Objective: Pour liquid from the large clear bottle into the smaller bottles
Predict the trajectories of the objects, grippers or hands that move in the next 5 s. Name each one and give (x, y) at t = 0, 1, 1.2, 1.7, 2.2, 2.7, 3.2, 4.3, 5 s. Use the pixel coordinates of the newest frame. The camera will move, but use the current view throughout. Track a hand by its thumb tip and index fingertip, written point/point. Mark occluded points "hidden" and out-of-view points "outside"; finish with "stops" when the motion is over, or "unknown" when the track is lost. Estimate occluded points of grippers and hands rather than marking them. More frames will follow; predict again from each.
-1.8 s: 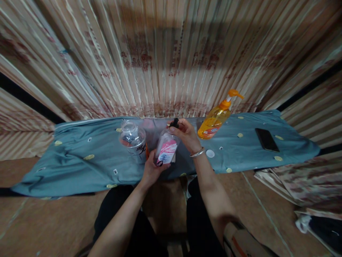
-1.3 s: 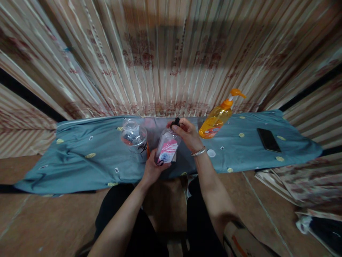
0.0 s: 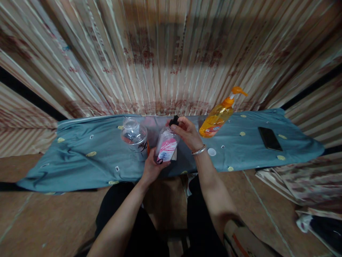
small clear bottle with pink label: (167, 146) (167, 146) (167, 146) (167, 145) (169, 146) (171, 146) (170, 147) (169, 134) (170, 135)
small black bottle cap: (175, 121) (174, 121) (174, 121) (176, 121) (196, 133) (203, 144) (202, 147) stops
left hand: (170, 162)/(160, 149) (170, 161)/(160, 150) (170, 162)/(160, 150) (170, 162)/(160, 151) (171, 163)/(162, 151) (174, 164)/(164, 153) (174, 167)/(163, 153) (150, 155)/(134, 145) (151, 158)/(139, 147)
right hand: (172, 127)/(173, 124) (170, 125)/(170, 123) (172, 126)/(169, 121) (174, 126)/(171, 123) (192, 135)/(195, 133) (202, 148)/(201, 143) (173, 163)/(170, 149) (163, 145)/(170, 141) (164, 148)/(168, 140)

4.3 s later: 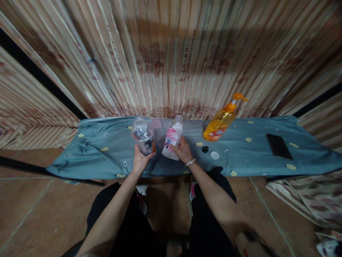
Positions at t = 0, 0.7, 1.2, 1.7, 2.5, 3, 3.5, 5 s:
left hand: (155, 153)/(142, 144) (156, 156)/(146, 145) (149, 158)/(140, 146) (140, 154)/(136, 146) (128, 149)/(130, 144) (124, 144)/(132, 141) (122, 148)/(125, 145) (120, 154)/(112, 138)

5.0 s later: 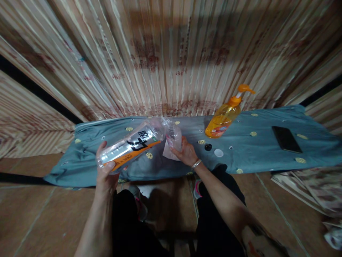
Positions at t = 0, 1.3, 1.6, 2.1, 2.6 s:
left hand: (116, 161)/(107, 144) (120, 161)/(111, 146) (120, 161)/(107, 145) (128, 164)/(107, 145) (128, 163)/(111, 146)

